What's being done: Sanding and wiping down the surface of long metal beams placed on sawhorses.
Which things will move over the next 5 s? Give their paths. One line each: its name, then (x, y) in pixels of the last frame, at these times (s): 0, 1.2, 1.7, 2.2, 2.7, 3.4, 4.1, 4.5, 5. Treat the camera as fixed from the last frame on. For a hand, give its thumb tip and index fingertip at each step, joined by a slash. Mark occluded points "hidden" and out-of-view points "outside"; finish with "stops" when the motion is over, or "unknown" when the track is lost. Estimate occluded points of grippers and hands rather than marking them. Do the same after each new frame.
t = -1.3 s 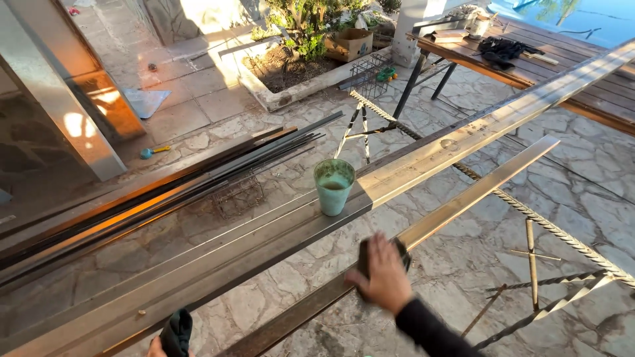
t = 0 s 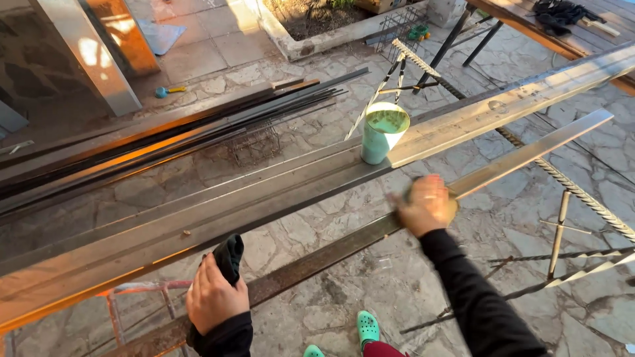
dark sandpaper sheet: (431, 201) (377, 232) (380, 250) (388, 225) (383, 254) (390, 247) (391, 241) (395, 247) (424, 235)
rolled dark green cloth: (229, 258) (228, 259) (226, 260) (224, 260) (224, 261) (220, 260) (214, 263) stops
left hand: (232, 278)/(210, 257) (230, 276)/(209, 259) (231, 277)/(207, 260) (230, 277)/(206, 261) (230, 276)/(205, 262) (226, 277)/(205, 264) (222, 277)/(199, 269) stops
right hand: (388, 200)/(419, 187) (340, 257)/(365, 208) (345, 287)/(363, 225) (349, 259)/(371, 208) (357, 290)/(370, 226) (368, 281)/(372, 220) (370, 284)/(372, 220) (377, 285)/(380, 222) (406, 267)/(415, 211)

